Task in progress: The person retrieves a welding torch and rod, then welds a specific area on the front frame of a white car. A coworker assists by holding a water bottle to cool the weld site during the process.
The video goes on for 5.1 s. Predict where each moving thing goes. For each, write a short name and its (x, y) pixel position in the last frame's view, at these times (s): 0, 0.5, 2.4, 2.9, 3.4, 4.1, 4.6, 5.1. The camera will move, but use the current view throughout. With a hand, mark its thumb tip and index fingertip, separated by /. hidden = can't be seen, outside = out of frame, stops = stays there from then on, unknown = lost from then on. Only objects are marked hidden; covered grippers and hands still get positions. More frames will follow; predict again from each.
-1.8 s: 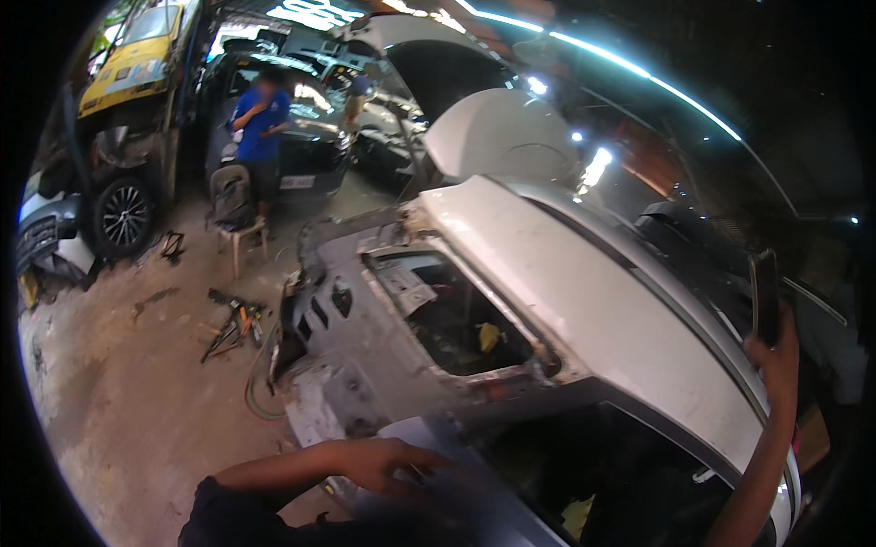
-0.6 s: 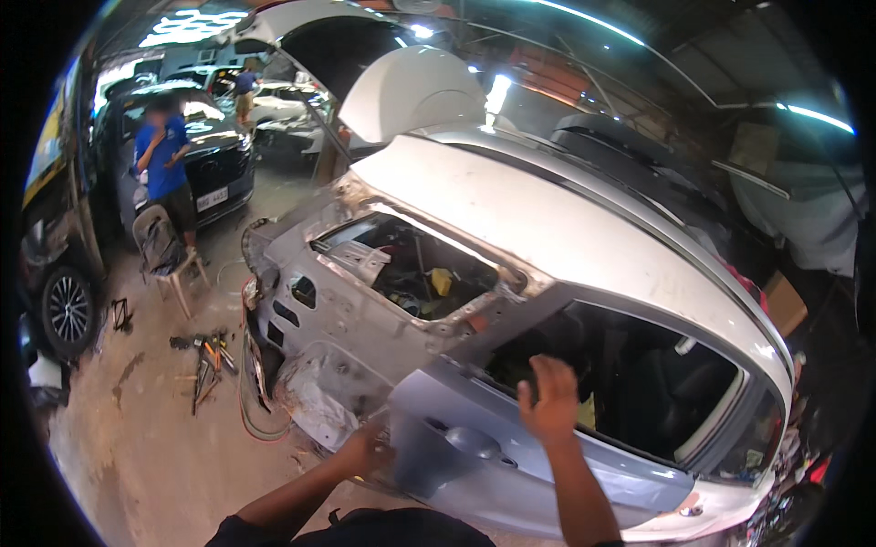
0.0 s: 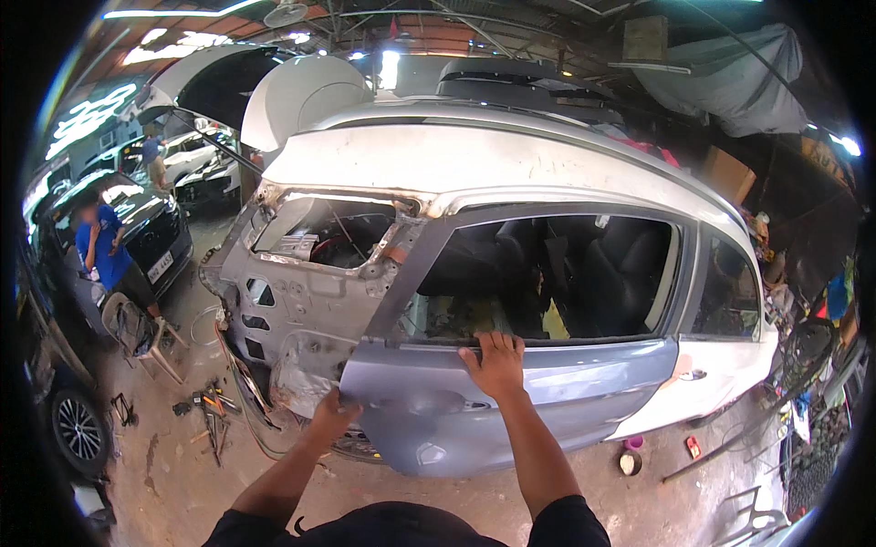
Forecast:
gray-blue car door: (513, 383) (540, 475) (639, 448) (647, 501) (649, 521) (615, 471) (621, 458) (601, 464)
left hand: (358, 408)/(346, 391) (290, 514)/(302, 498) (430, 116)/(434, 108) unknown
right hand: (463, 350)/(478, 335) (547, 462)/(549, 450) unknown

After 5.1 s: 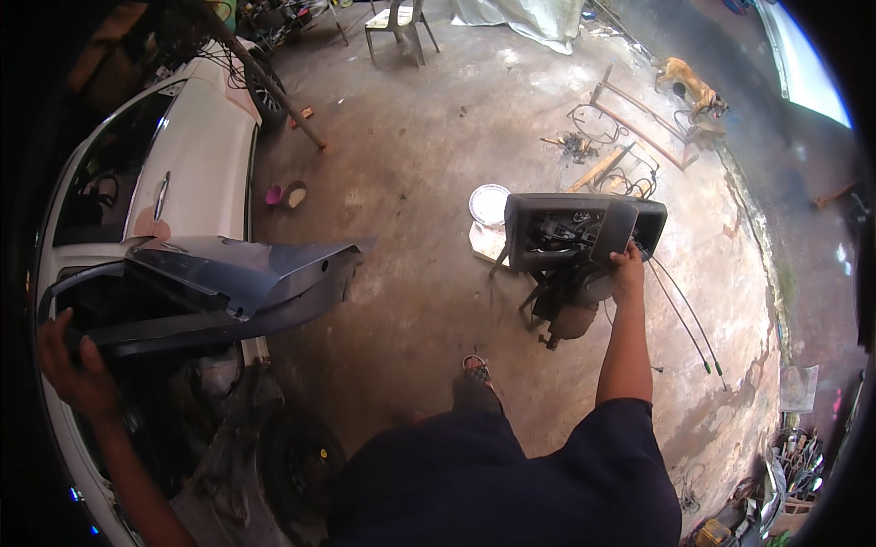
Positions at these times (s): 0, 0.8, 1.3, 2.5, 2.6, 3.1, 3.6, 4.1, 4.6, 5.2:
black smartphone: (615, 232) (614, 232) (457, 293) hidden hidden hidden hidden hidden hidden hidden
gray-blue car door: (226, 287) (229, 282) (237, 277) (198, 302) (196, 299) (172, 292) (182, 284) (192, 269) (198, 262) (191, 273)
left hand: (79, 334)/(62, 311) (71, 325)/(59, 303) (130, 250)/(84, 225) outside outside (359, 530)/(361, 532) (226, 414)/(217, 416) (253, 417)/(259, 433) (204, 409)/(212, 422) (271, 416)/(268, 406)
right hand: (612, 253)/(619, 235) (614, 255)/(628, 240) (473, 311)/(468, 286) (176, 254)/(157, 229) (177, 249)/(158, 228) (167, 251)/(146, 234) (170, 235)/(151, 209) (175, 231)/(159, 196) (181, 226)/(166, 196) (174, 236)/(162, 203)

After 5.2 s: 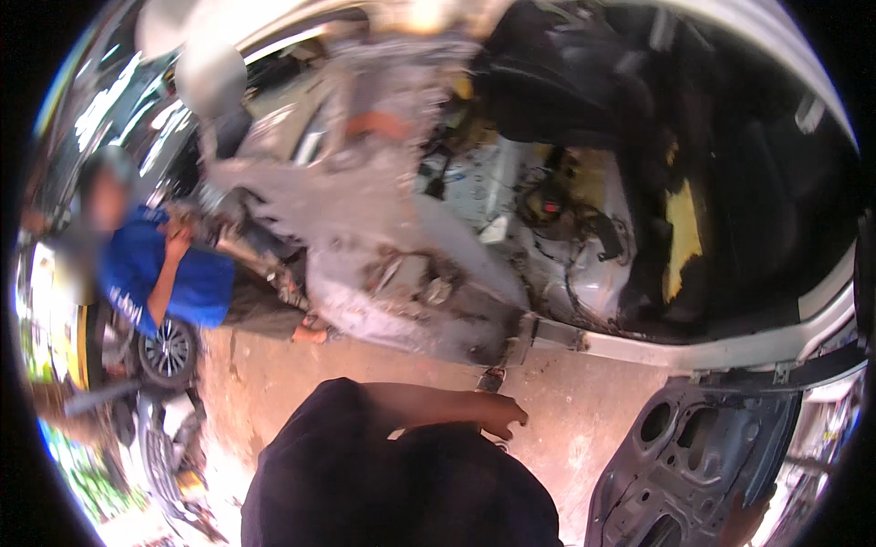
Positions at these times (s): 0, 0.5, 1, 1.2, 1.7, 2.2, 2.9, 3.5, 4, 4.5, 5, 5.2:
gray-blue car door: (705, 472) (685, 480) outside outside outside stops
brass welding torch: hidden hidden (241, 349) (236, 339) (323, 436) (255, 419) (451, 448) (436, 448) (416, 456) (365, 467) (340, 451) (337, 444)
thin welding rod and small lighter: hidden hidden hidden hidden hidden hidden hidden hidden (239, 392) (250, 306) (265, 349) (276, 361)
left hand: (510, 437)/(524, 422) (301, 380)/(273, 355) (222, 338)/(205, 306) (236, 334)/(237, 324) (316, 463)/(319, 447) (263, 448)/(289, 455) (236, 390)/(248, 377) (205, 378)/(195, 372) (252, 392)/(248, 379) (256, 318)/(257, 297) (270, 356)/(270, 339) (289, 385)/(291, 372)
right hand: (743, 487)/(775, 485) (757, 470)/(788, 459) (623, 522)/(653, 510) (578, 531)/(607, 519) (442, 503)/(462, 475) (329, 504)/(333, 462) (439, 511)/(452, 477) (428, 517)/(440, 484) (415, 530)/(427, 491) outside/(391, 507) (351, 533)/(369, 491) (342, 518)/(362, 478)

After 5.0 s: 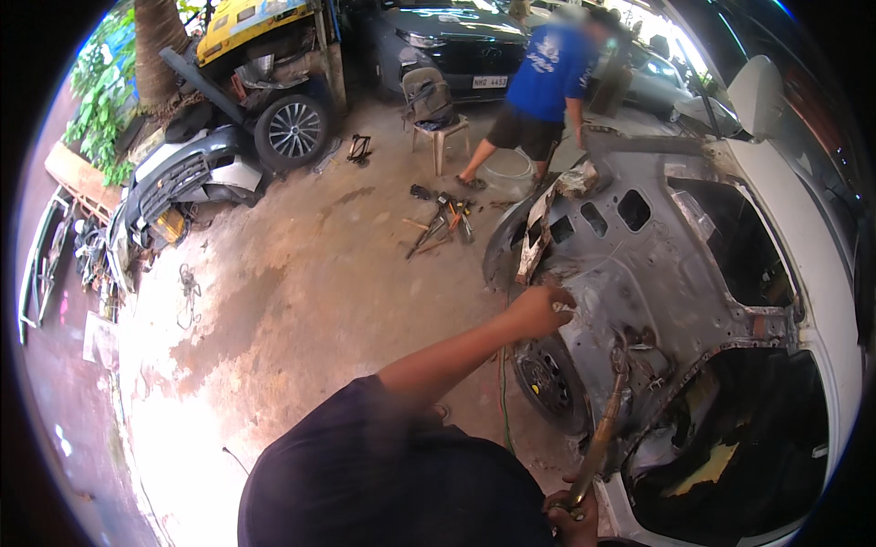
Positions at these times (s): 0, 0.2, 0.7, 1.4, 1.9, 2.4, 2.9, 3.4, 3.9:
brass welding torch: (600, 438) (576, 427) (497, 312) (479, 233) (487, 182) (541, 176) (583, 191) (589, 216) (588, 213)
thin welding rod and small lighter: (561, 306) (509, 305) (386, 277) (352, 253) (336, 241) (421, 160) (492, 144) (570, 171) (591, 190)
left hand: (569, 318)/(571, 305) (502, 332)/(507, 323) (393, 279)/(395, 271) (351, 307)/(356, 310) (353, 234)/(356, 229) (423, 166)/(425, 158) (484, 140)/(491, 140) (568, 172)/(580, 172) (584, 200)/(599, 195)
right hand: (553, 506)/(565, 477) (539, 488)/(550, 462) (482, 378)/(490, 362) (474, 256)/(482, 256) (470, 198)/(479, 201) (513, 175)/(525, 183) (561, 178)/(567, 189) (569, 199)/(586, 216) (565, 201)/(582, 211)

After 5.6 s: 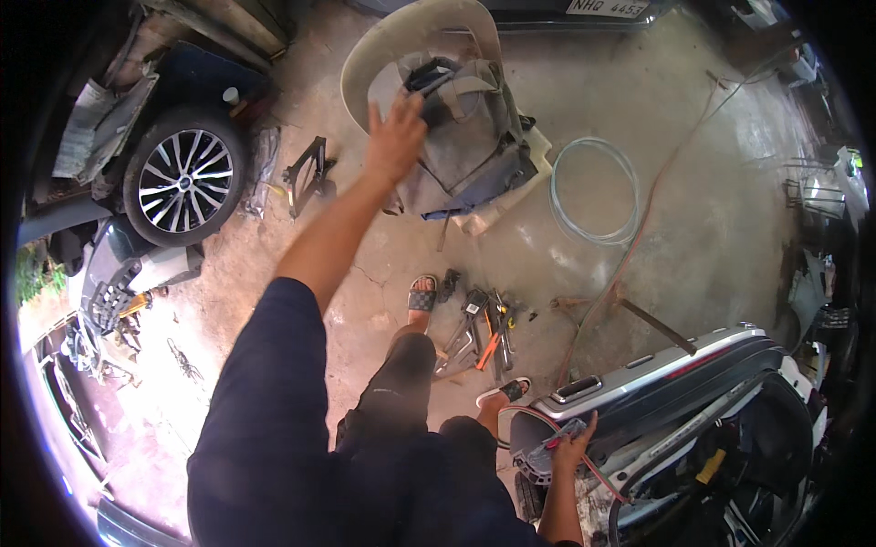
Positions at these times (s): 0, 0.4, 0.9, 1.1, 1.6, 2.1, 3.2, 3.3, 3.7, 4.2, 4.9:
thin welding rod and small lighter: (564, 435) (580, 383) (602, 400) (628, 343) (559, 223) (481, 218) (577, 173) (602, 152) (573, 150) (533, 157) (397, 138)
gray-green backpack: (463, 144) (457, 145) (447, 139) (461, 146) (465, 134) (426, 163) (400, 82) (405, 63) (433, 71) (426, 81) (424, 88)
left hand: (412, 147)/(423, 124) (409, 185)/(417, 152) (520, 137)/(497, 76) (485, 125)/(452, 88) (378, 124)/(378, 116) (379, 184)/(371, 110) (314, 23)/(305, 31) (321, 2)/(312, 8) (362, 11)/(348, 8) (355, 34)/(344, 31) (342, 153)/(340, 120)
right hand: (568, 437)/(594, 413) (578, 397)/(614, 361) (610, 381)/(609, 367) (617, 337)/(618, 330) (553, 233)/(553, 212) (476, 224)/(477, 212) (545, 183)/(554, 166) (566, 169)/(574, 152) (549, 156)/(556, 146) (508, 159)/(505, 151) (391, 145)/(381, 142)

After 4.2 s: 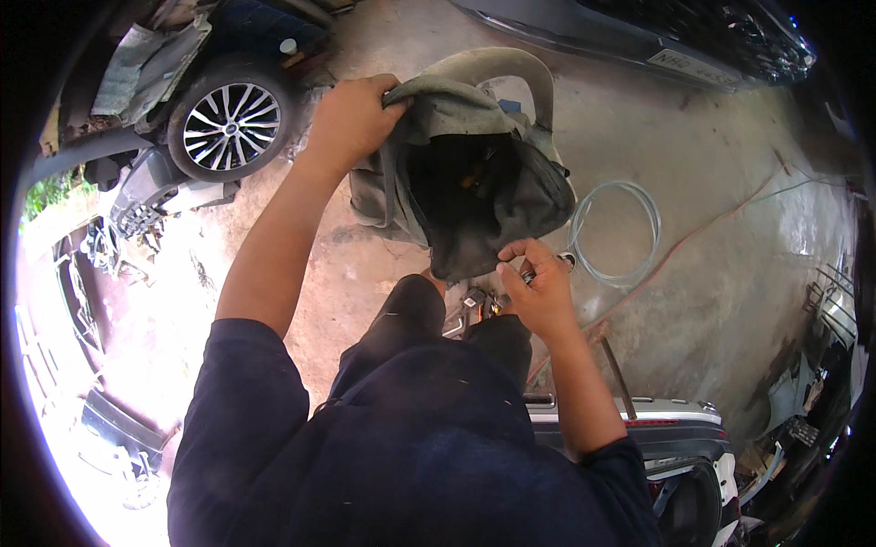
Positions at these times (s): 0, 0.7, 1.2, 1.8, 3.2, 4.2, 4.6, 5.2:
thin welding rod and small lighter: (527, 275) (417, 243) (525, 252) (492, 239) (484, 230) (521, 234) (540, 262) (569, 306)
gray-green backpack: (458, 178) (450, 186) (312, 268) (322, 266) (332, 271) (330, 265) (333, 226) (367, 202)
blue patterned bag: (511, 112) (511, 112) (511, 112) (475, 170) (476, 175) (487, 176) (485, 181) (481, 175)
left hand: (403, 102)/(394, 86) (373, 226)/(377, 187) (243, 285)/(249, 265) (261, 308)/(254, 299) (286, 308)/(280, 294) (302, 289)/(296, 278) (279, 242)/(276, 234) (351, 274)/(354, 265)
right hand: (505, 271)/(508, 260) (410, 254)/(404, 243) (516, 254)/(520, 244) (486, 226)/(493, 232) (489, 250)/(493, 230) (524, 249)/(536, 234) (528, 259)/(539, 242) (560, 325)/(562, 311)

